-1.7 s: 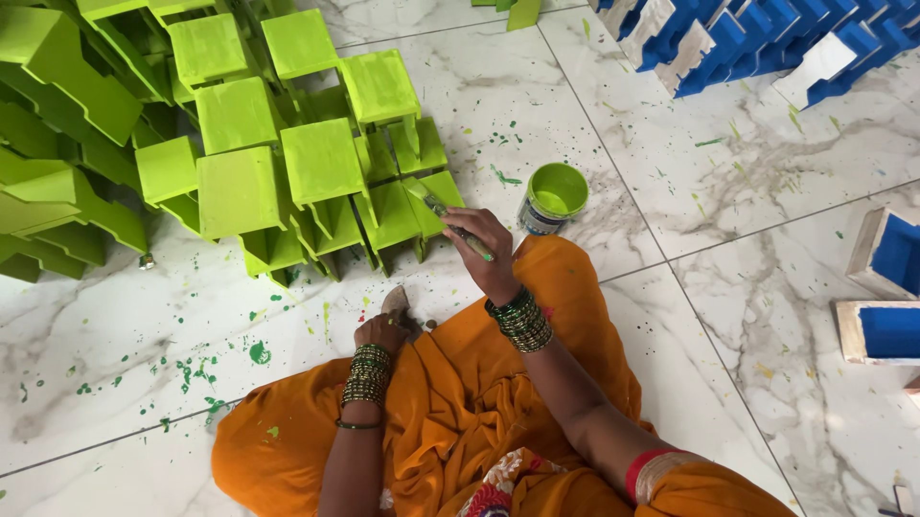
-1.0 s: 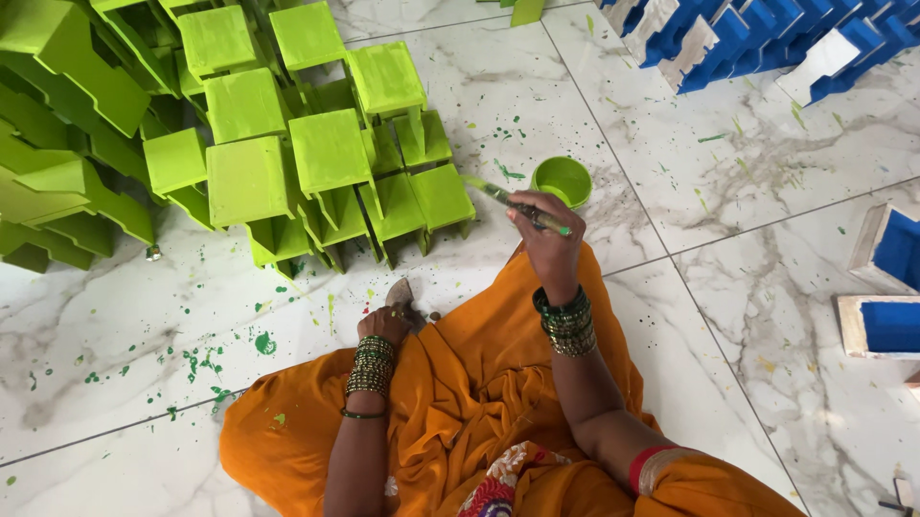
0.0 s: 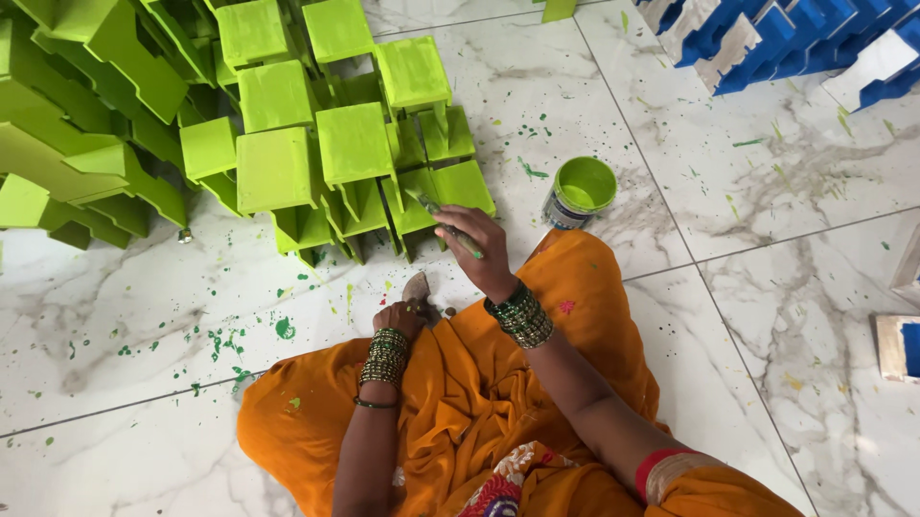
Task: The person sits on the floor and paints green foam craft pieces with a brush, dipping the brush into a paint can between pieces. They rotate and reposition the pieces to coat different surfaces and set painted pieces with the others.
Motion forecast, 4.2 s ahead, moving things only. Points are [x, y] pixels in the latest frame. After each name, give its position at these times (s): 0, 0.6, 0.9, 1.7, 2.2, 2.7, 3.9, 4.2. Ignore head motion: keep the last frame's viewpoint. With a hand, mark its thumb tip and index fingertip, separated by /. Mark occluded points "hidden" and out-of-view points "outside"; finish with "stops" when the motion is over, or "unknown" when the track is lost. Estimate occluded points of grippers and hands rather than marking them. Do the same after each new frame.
paintbrush with green paint: [444, 221] [436, 243] [393, 226] [400, 255] [408, 267] [446, 281] [477, 292] [486, 294]
left hand: [427, 317]/[417, 301] [431, 315]/[423, 298] [429, 313]/[424, 300] [435, 311]/[424, 298] [435, 311]/[425, 300] [434, 313]/[423, 296] [431, 328]/[432, 329] [434, 340]/[428, 340]
right hand: [438, 231]/[437, 213] [433, 257]/[433, 241] [387, 239]/[388, 223] [396, 268]/[395, 253] [406, 276]/[411, 264] [440, 290]/[445, 281] [479, 298]/[480, 289] [489, 296]/[491, 290]

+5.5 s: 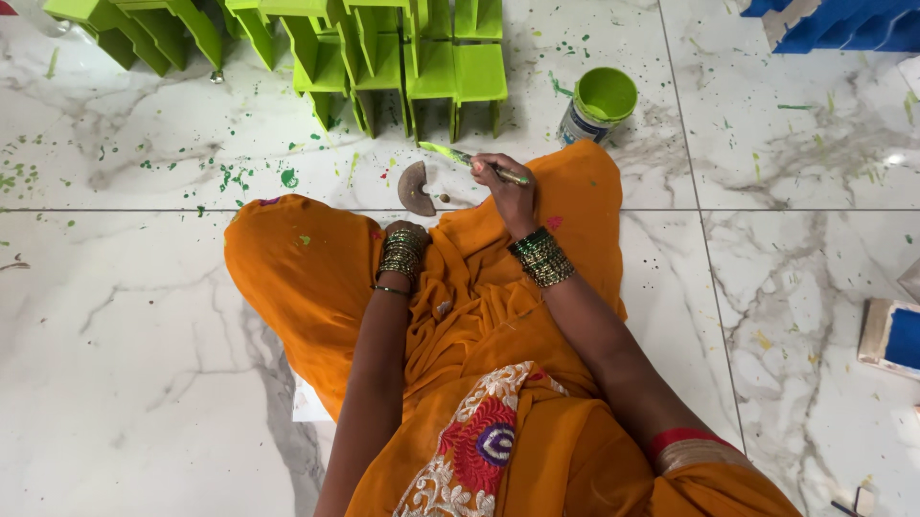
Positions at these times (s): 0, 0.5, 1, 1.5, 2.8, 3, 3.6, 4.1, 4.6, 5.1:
paintbrush with green paint: [474, 162] [471, 164] [479, 162] [479, 161] [479, 158] [476, 160] [462, 170] [456, 172] [454, 170] [462, 164]
green U-shaped foam piece: [298, 17] [298, 17] [298, 17] [298, 17] [300, 4] outside [228, 63] [261, 69] stops
left hand: [424, 241]/[420, 238] [428, 226]/[417, 226] [353, 110]/[362, 103] [311, 55]/[332, 67] [272, 11]/[285, 23] [218, 8]/[231, 22] [199, 70]/[214, 66] [239, 66]/[250, 69] [290, 81]/[312, 85] [368, 22]/[377, 28]

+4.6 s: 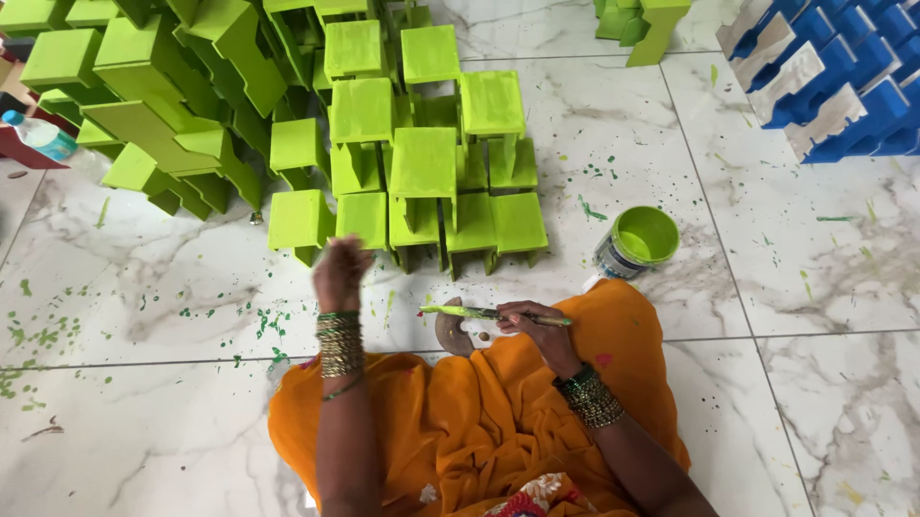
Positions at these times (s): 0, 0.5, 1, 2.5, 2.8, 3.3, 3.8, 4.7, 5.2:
paintbrush with green paint: [496, 314] [506, 315] [501, 313] [523, 280] [523, 274] [514, 292] [516, 301] [520, 304] [527, 299]
green U-shaped foam piece: [424, 168] [422, 166] [292, 156] [302, 366] [277, 362] [222, 386] [242, 304] [282, 301] [282, 301]
left hand: [330, 235]/[351, 233] [408, 177]/[416, 180] [264, 198]/[277, 205] [291, 365]/[292, 340] [271, 370]/[269, 342] [215, 406]/[206, 375] [215, 317]/[212, 305] [254, 304]/[265, 304] [374, 303]/[358, 292]
right hand: [511, 312]/[500, 310] [517, 309]/[506, 306] [515, 308]/[503, 304] [599, 297]/[592, 292] [574, 288]/[562, 280] [557, 298]/[544, 291] [551, 303]/[539, 297] [555, 305]/[545, 298] [563, 299]/[553, 292]

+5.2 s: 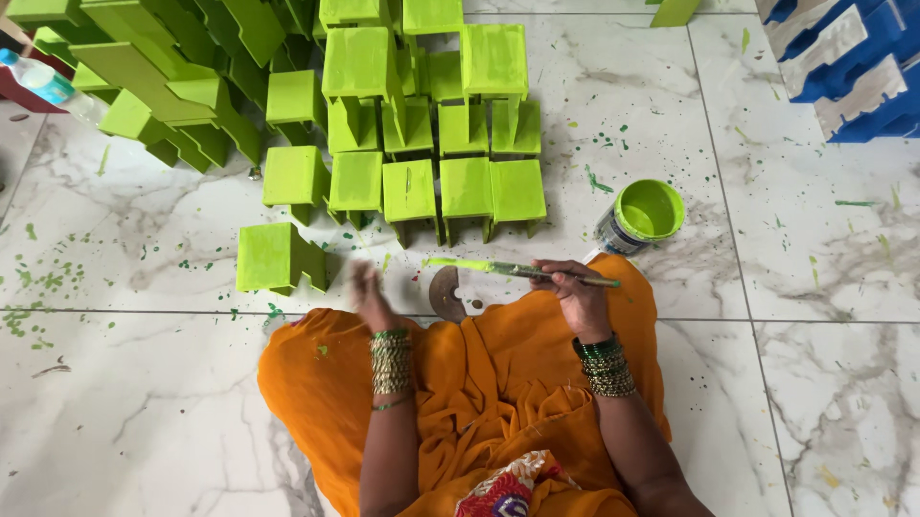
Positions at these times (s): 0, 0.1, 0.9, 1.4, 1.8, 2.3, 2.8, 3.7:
paintbrush with green paint: [520, 270] [531, 266] [553, 252] [556, 299] [586, 358] [686, 324] [760, 306] [719, 227]
green U-shaped foam piece: [410, 195] [410, 195] [409, 209] [436, 238] [429, 241] [405, 221] [530, 280] [397, 207]
left hand: [369, 266]/[354, 254] [398, 246]/[395, 236] [415, 222]/[408, 233] [463, 272]/[456, 272] [468, 274]/[463, 277] [455, 273]/[453, 268] [469, 296]/[489, 275] [432, 268]/[432, 266]
right hand: [556, 272]/[546, 265] [565, 266]/[554, 259] [591, 259]/[581, 250] [574, 328]/[584, 307] [604, 373]/[606, 352] [712, 349]/[724, 322] [790, 333]/[800, 318] [715, 227]/[735, 216]

